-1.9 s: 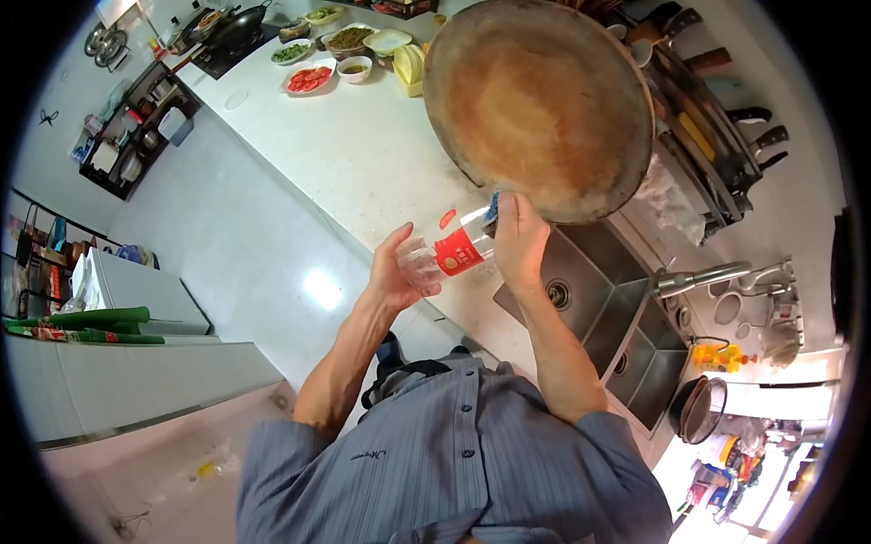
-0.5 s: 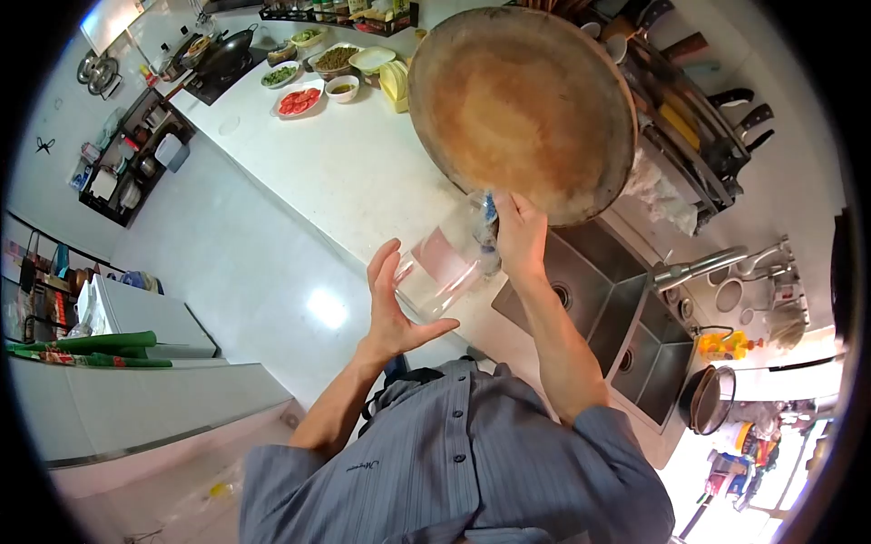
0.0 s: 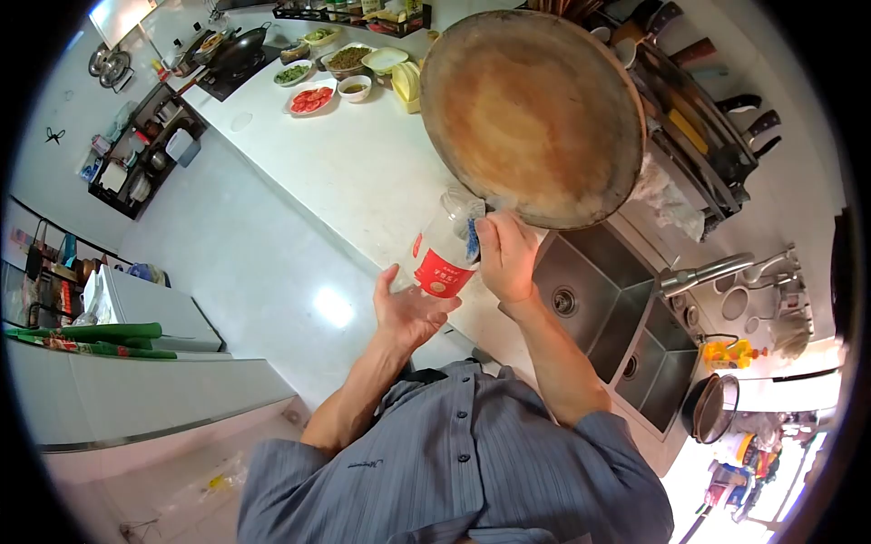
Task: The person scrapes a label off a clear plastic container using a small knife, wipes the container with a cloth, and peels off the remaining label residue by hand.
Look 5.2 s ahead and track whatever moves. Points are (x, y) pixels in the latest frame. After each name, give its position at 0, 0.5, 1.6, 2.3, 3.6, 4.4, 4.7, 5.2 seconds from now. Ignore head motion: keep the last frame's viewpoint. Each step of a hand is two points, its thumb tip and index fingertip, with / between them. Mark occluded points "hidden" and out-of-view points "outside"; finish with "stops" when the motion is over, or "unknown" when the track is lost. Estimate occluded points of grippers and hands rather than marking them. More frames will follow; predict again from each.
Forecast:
clear plastic jar: (449, 248) (448, 276) (454, 279) (400, 250) (417, 304) (252, 331) (216, 340) (202, 287)
blue and gray cloth: (471, 231) (508, 199) (504, 258) (530, 307) hidden (673, 176) (673, 176) hidden
red paper label: (442, 273) (432, 311) (424, 310) (368, 290) (409, 343) (260, 358) (226, 362) hidden
left hand: (391, 262)/(444, 267) (398, 282)/(456, 285) (379, 280)/(429, 276) (317, 266)/(380, 222) (364, 323)/(405, 302) (231, 350)/(255, 329) (205, 357)/(223, 337) (188, 302)/(208, 285)
right hand: (479, 216)/(487, 226) (537, 186)/(522, 179) (500, 226)/(497, 226) (565, 265)/(553, 264) (704, 160)/(703, 145) (337, 206)/(344, 185) (281, 284)/(272, 262) (263, 284)/(259, 282)

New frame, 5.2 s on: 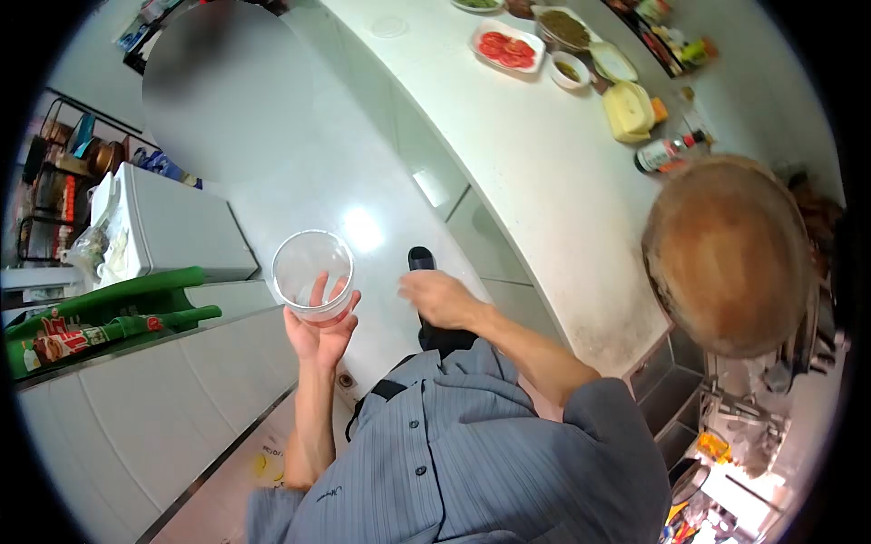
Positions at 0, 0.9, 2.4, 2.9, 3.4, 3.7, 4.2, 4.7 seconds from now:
clear plastic jar: (316, 276) (257, 76) outside outside stops
left hand: (289, 297)/(324, 273) (226, 95)/(258, 81) (211, 2)/outside outside outside outside outside outside
right hand: (417, 296)/(408, 288) (242, 103)/(263, 40) outside outside outside outside outside outside

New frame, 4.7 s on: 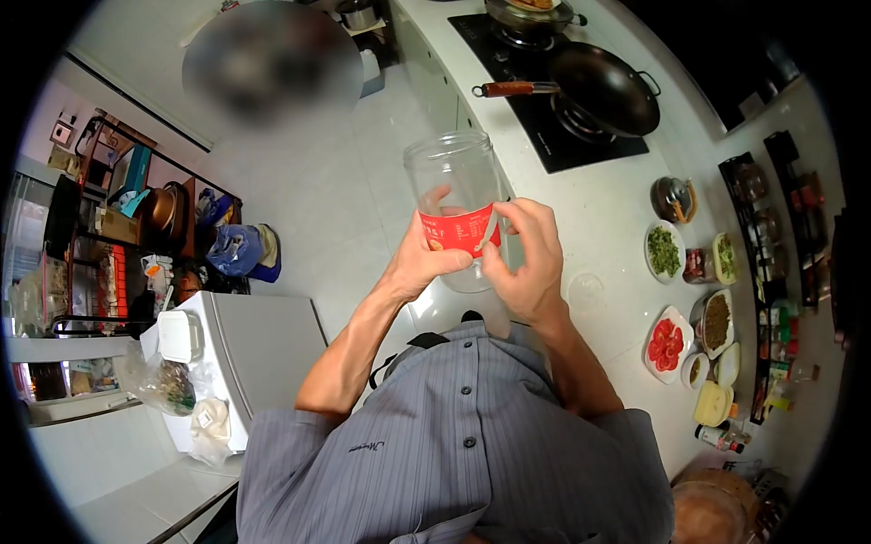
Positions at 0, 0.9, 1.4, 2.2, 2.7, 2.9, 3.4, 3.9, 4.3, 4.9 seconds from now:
clear plastic jar: (457, 209) (450, 231) (448, 233) (454, 237) (456, 241) (447, 237) (450, 242) (454, 246) (460, 245) (431, 239)
red paper label: (460, 230) (448, 251) (449, 252) (451, 265) (451, 268) (446, 252) (446, 265) (451, 266) (456, 255) (425, 246)
left hand: (467, 258)/(445, 189) (461, 274)/(438, 211) (462, 277)/(439, 215) (470, 290)/(431, 215) (467, 301)/(431, 220) (460, 281)/(429, 219) (464, 292)/(425, 223) (470, 292)/(428, 231) (468, 306)/(437, 227) (425, 296)/(434, 235)
right hand: (492, 247)/(500, 204) (480, 254)/(486, 225) (489, 246)/(496, 227) (502, 253)/(504, 252) (503, 254)/(500, 253) (503, 257)/(500, 254) (490, 252)/(493, 248) (493, 265)/(497, 262) (491, 285)/(492, 285) (503, 276)/(506, 272)

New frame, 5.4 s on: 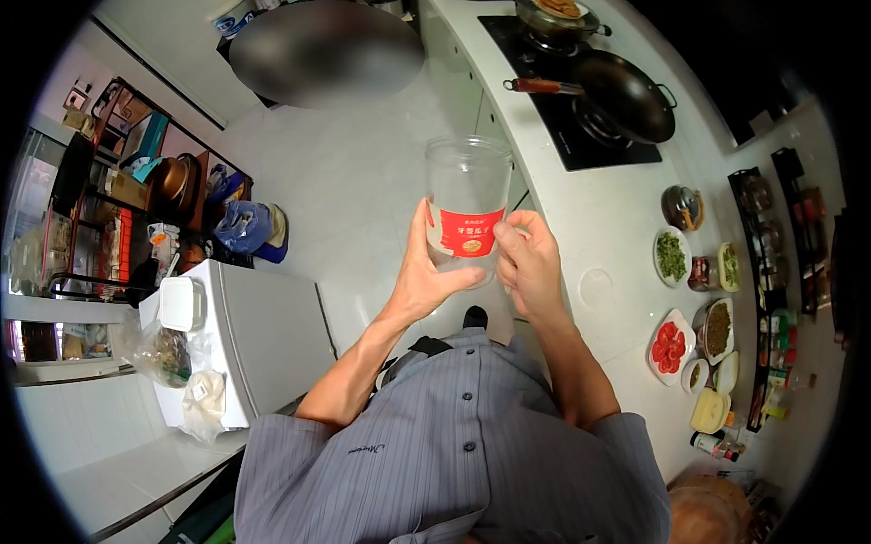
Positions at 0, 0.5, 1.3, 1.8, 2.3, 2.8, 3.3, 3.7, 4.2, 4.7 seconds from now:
clear plastic jar: (468, 209) (461, 218) (454, 206) (454, 215) (443, 222) (433, 217) (429, 210) (421, 210) (439, 219) (436, 227)
red paper label: (470, 233) (481, 233) (511, 248) (514, 251) (498, 246) (493, 244) (494, 246) stops
left hand: (479, 271)/(427, 196) (456, 265)/(424, 201) (481, 272)/(406, 195) (480, 278)/(409, 201) (472, 274)/(406, 206) (465, 266)/(398, 203) (458, 260)/(386, 201) (459, 265)/(393, 201) (467, 275)/(409, 203) (466, 277)/(405, 211)
right hand: (506, 222)/(504, 226) (503, 216)/(495, 212) (482, 236)/(491, 214) (487, 235)/(492, 221) (475, 237)/(481, 224) (470, 230)/(474, 220) (468, 231)/(472, 233) (483, 231)/(484, 231) (473, 234)/(480, 229) (470, 241)/(478, 233)

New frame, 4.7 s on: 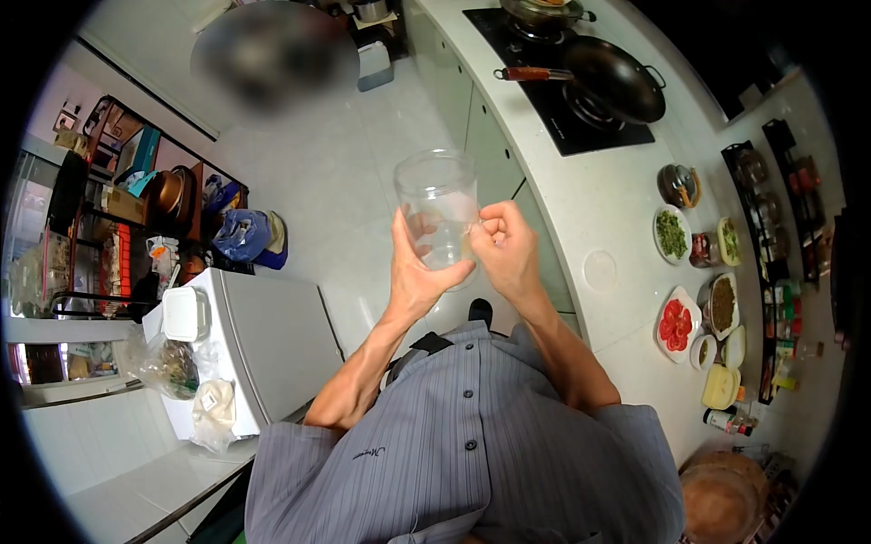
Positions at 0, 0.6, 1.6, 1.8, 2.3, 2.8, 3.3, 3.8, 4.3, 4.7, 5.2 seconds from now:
clear plastic jar: (438, 215) (444, 211) (440, 215) (439, 217) (440, 217) (435, 226) (432, 225) (444, 228) (478, 263) (537, 333) (589, 459)
left hand: (472, 262)/(406, 202) (478, 259)/(409, 199) (474, 256)/(408, 200) (472, 259)/(407, 199) (467, 263)/(410, 202) (462, 269)/(411, 209) (462, 268)/(404, 211) (465, 272)/(418, 208) (489, 323)/(451, 239) (526, 390)/(519, 299) (559, 494)/(590, 429)
right hand: (473, 226)/(480, 219) (474, 231)/(488, 215) (469, 237)/(482, 217) (469, 237)/(482, 214) (471, 244)/(480, 217) (468, 246)/(474, 225) (466, 239)/(475, 232) (490, 223)/(486, 221) (512, 278)/(518, 279) (555, 358)/(567, 358) (595, 479)/(598, 483)

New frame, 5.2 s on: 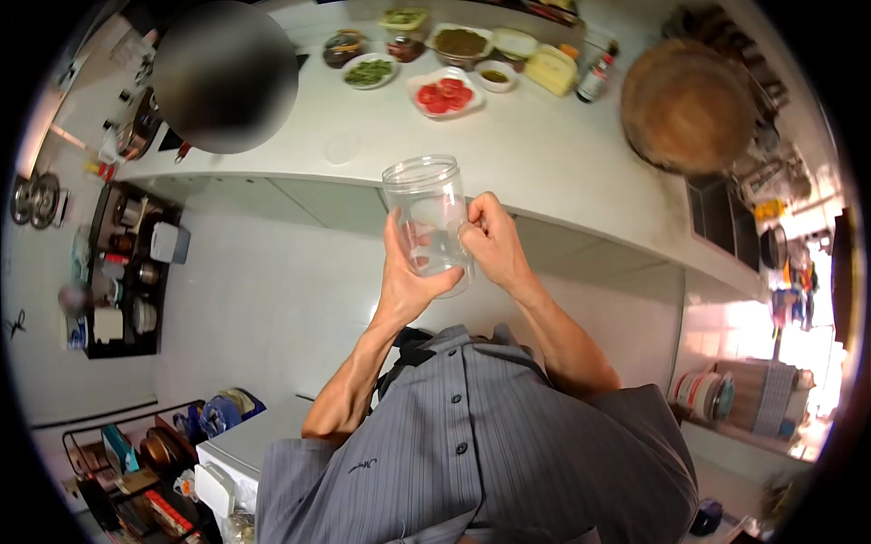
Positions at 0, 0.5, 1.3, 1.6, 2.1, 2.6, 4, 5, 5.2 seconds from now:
clear plastic jar: (429, 222) (616, 266) (703, 266) (721, 285) (735, 313) hidden (739, 314) (735, 358) (728, 387)
left hand: (458, 272)/(396, 208) (616, 316)/(599, 238) (694, 290)/(701, 247) (713, 307)/(719, 265) (724, 336)/(734, 292) unknown
right hand: (463, 222)/(475, 222) (635, 285)/(642, 285) (713, 288)/(713, 291) (728, 304)/(730, 309) (733, 333)/(734, 336) (734, 341)/(735, 342) (735, 340)/(734, 340) (725, 382)/(720, 380) (717, 407)/(713, 405)

